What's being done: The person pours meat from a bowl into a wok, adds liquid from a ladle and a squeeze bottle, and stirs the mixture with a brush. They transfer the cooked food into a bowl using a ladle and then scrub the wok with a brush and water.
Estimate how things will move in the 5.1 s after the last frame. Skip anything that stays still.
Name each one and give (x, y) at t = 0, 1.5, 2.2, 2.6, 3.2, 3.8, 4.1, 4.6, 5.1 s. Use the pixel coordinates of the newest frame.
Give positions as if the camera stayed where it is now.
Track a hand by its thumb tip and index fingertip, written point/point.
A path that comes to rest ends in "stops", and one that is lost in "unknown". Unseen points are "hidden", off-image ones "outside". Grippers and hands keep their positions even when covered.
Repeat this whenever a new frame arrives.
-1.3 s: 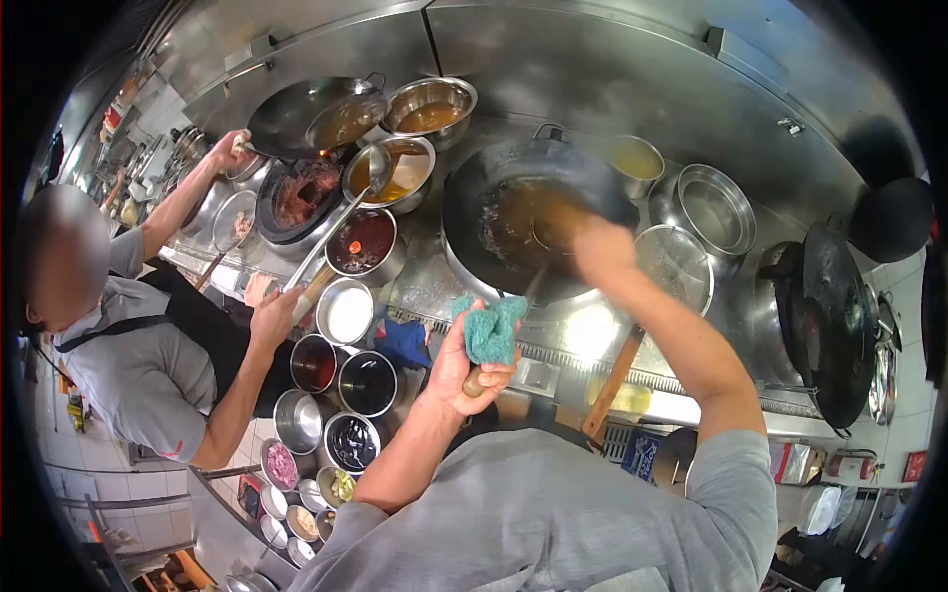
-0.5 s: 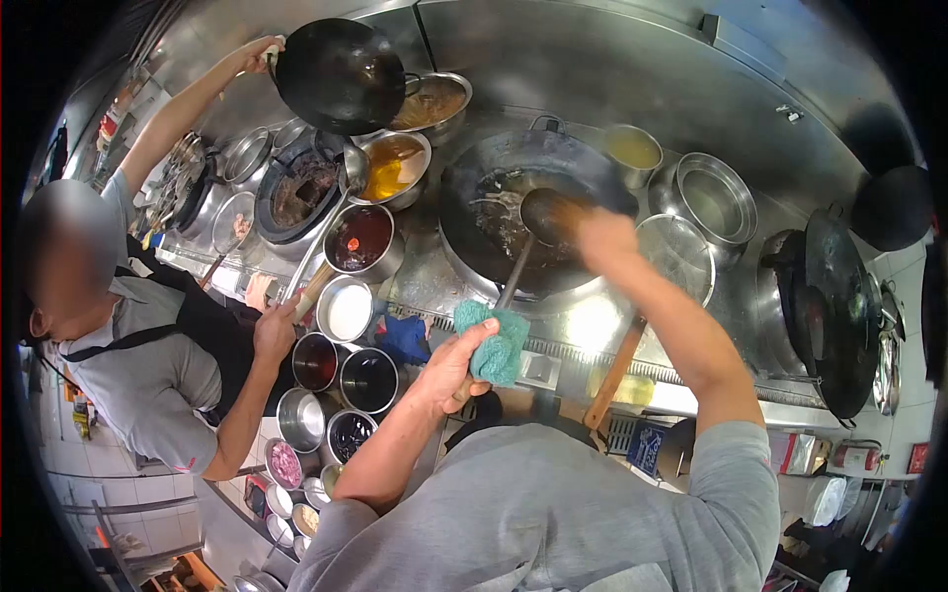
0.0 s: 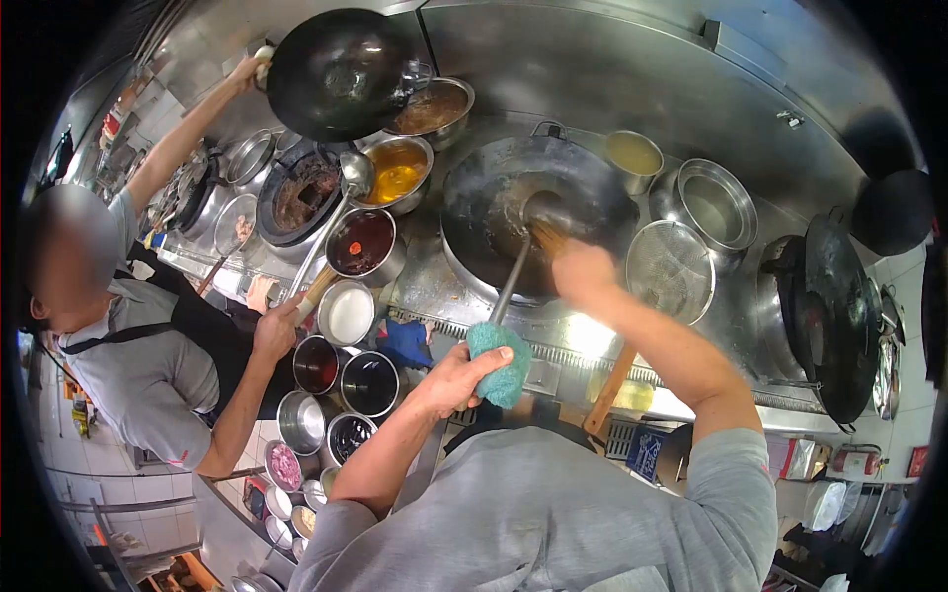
bamboo wok brush: (554, 244) (518, 244) (559, 229) (550, 250) (502, 217) (533, 202) (586, 235) (532, 260) (506, 250)
long steel ladle with wooden grip: (514, 275) (401, 279) (423, 265) (412, 261) (403, 297) (413, 316) (407, 325) (410, 328) (411, 314)
teal cloth: (499, 363) (404, 410) (396, 372) (385, 384) (402, 409) (434, 403) (423, 409) (423, 423) (442, 376)
left hand: (509, 351)/(507, 365) (417, 420)/(404, 400) (402, 384)/(399, 362) (392, 395)/(387, 369) (411, 416)/(400, 397) (448, 409)/(426, 395) (439, 413)/(413, 400) (439, 425)/(411, 412) (442, 363)/(446, 359)
right hand: (570, 276)/(570, 271) (535, 259)/(536, 247) (565, 242)/(571, 233) (557, 267)/(566, 251) (512, 229)/(520, 224) (533, 224)/(540, 207) (601, 261)/(603, 247) (556, 278)/(557, 258) (535, 261)/(530, 240)

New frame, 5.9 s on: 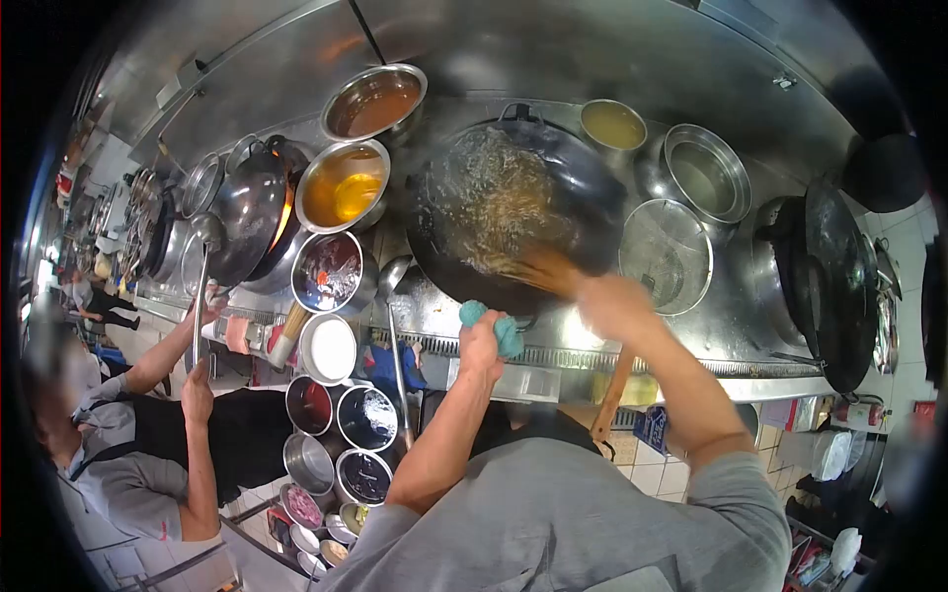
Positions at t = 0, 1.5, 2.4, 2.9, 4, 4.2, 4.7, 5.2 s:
black two-handled wok: (515, 215) (513, 214) (501, 227) (504, 218) (543, 195) (507, 212) stops
bamboo wok brush: (554, 275) (536, 181) (628, 351) (625, 332) (531, 248) (619, 280) (592, 352) (594, 347)
teal cloth: (495, 327) (493, 323) (458, 345) (466, 343) (487, 332) (450, 344) (475, 320) (432, 460)
left hand: (498, 310)/(496, 313) (495, 309)/(500, 311) (463, 332)/(461, 332) (476, 334)/(461, 323) (502, 334)/(470, 301) (463, 340)/(434, 319) (483, 308)/(478, 305) (440, 454)/(405, 443)
right hand: (590, 303)/(586, 279) (550, 219)/(553, 202) (641, 390)/(626, 377) (650, 387)/(650, 358) (558, 309)/(574, 268) (635, 333)/(637, 306) (578, 383)/(601, 360) (493, 431)/(495, 422)

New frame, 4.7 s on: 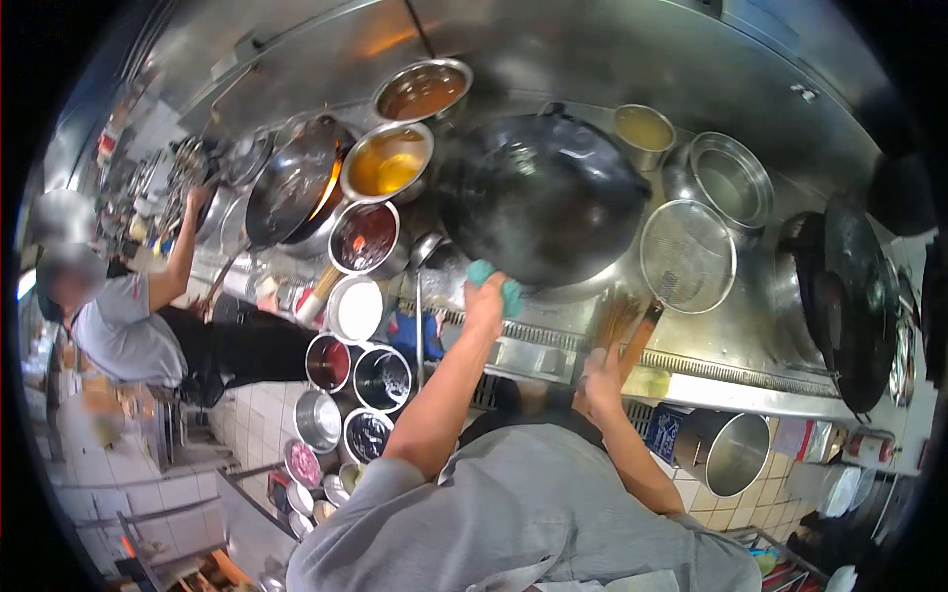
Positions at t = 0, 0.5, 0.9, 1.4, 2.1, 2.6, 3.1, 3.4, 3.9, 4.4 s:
long steel ladle with wooden grip: (419, 314) (415, 325) (416, 310) (541, 302) (792, 159) (810, 161) (744, 215) (750, 192) (757, 191) (747, 220)
teal cloth: (496, 286) (439, 427) (427, 436) (461, 328) (512, 290) stops
steel swivel faucet: (804, 93) (804, 93) (804, 93) (804, 93) (804, 93) (817, 103) (826, 116) stops
left hand: (505, 274)/(500, 272) (447, 421)/(415, 409) (435, 436)/(432, 407) (430, 297)/(465, 305) (517, 272)/(516, 276) (514, 275)/(518, 280) stops
right hand: (590, 362)/(615, 344) (501, 395)/(504, 389) (421, 371)/(437, 363) (602, 432)/(578, 399) (767, 189)/(767, 185) (782, 201)/(782, 192) (731, 224)/(732, 226) (746, 188)/(750, 192) (745, 203)/(744, 206) (757, 233)/(758, 236)

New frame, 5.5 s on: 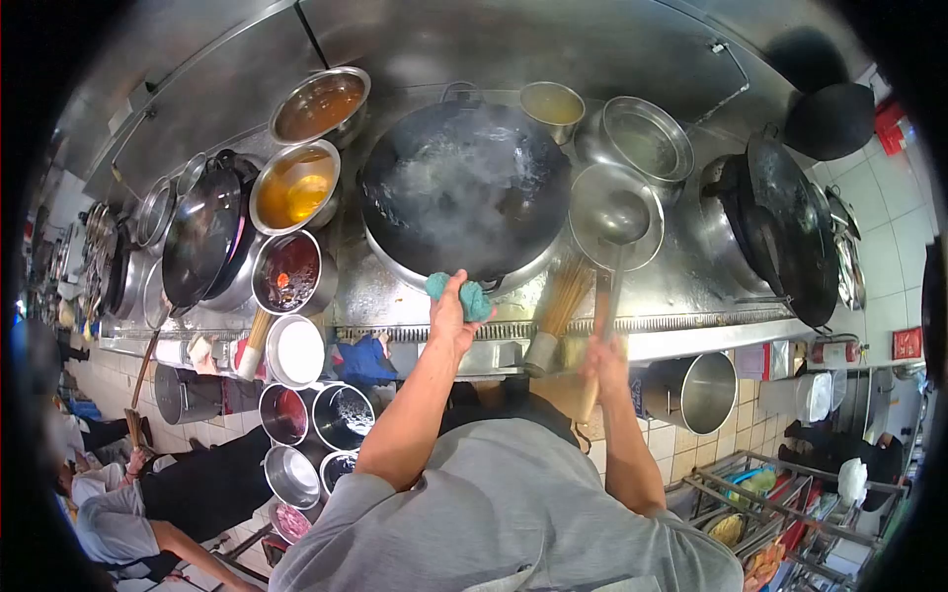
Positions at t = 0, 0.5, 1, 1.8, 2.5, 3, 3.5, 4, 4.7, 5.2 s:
black two-handled wok: (464, 191) (463, 191) (463, 190) (464, 190) (463, 192) (470, 208) (467, 203) (464, 193) (457, 216) (464, 194)
bamboo wok brush: (557, 317) (562, 313) (536, 242) (453, 156) (444, 220) (539, 213) (493, 200) (455, 217) (576, 170) (463, 158)
long steel ladle with wooden grip: (613, 296) (566, 305) stops
teal cloth: (462, 295) (459, 292) (458, 290) (458, 290) (455, 292) (445, 330) (445, 351) (455, 356) (454, 345) (451, 296)
left hand: (463, 271)/(463, 278) (465, 276)/(469, 279) (464, 274)/(465, 274) (466, 278)/(464, 282) (464, 280)/(462, 281) (449, 313)/(448, 314) (444, 335)/(450, 335) (458, 345)/(469, 344) (460, 332)/(461, 334) (463, 285)/(459, 285)
right hand: (595, 338)/(596, 329) (527, 349)/(557, 314) (572, 296)/(577, 249) (464, 181)/(470, 168) (460, 245)/(464, 229) (577, 257)/(567, 213) (525, 269)/(510, 210) (479, 305)/(452, 243) (598, 233)/(611, 184) (461, 186)/(471, 183)

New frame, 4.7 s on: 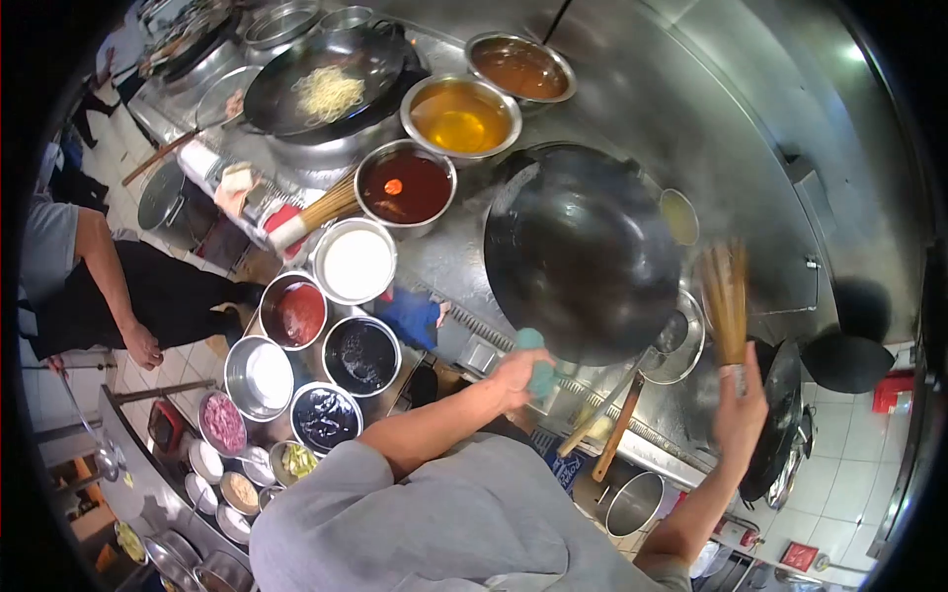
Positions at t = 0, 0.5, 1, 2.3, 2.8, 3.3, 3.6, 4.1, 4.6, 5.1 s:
black two-handled wok: (581, 256) (594, 241) stops
bamboo wok brush: (727, 314) (615, 217) (665, 215) (570, 289) (523, 294) (439, 273) stops
long steel ladle with wooden grip: (619, 388) (619, 388) (619, 388) (619, 388) (619, 388) (619, 388) (619, 388) (647, 386) (711, 342) (732, 378)
teal cloth: (535, 364) (549, 323) (549, 322) (550, 321) (453, 382) (466, 371) (462, 340) (464, 339) (457, 343) (457, 343)
left hand: (549, 357)/(547, 358) (572, 320)/(567, 318) (571, 318)/(567, 317) (574, 316)/(569, 315) (480, 367)/(476, 366) (486, 406)/(473, 356) (483, 363)/(468, 318) (481, 363)/(472, 310) (543, 426)/(549, 394) (629, 452)/(628, 456)
right hand: (732, 369)/(752, 344) (612, 241)/(614, 242) (662, 240)/(661, 244) (607, 322)/(605, 301) (564, 360)/(564, 330) (417, 326)/(435, 302) (585, 415)/(590, 413) (606, 425)/(608, 423) (700, 369)/(701, 366) (727, 414)/(726, 413)

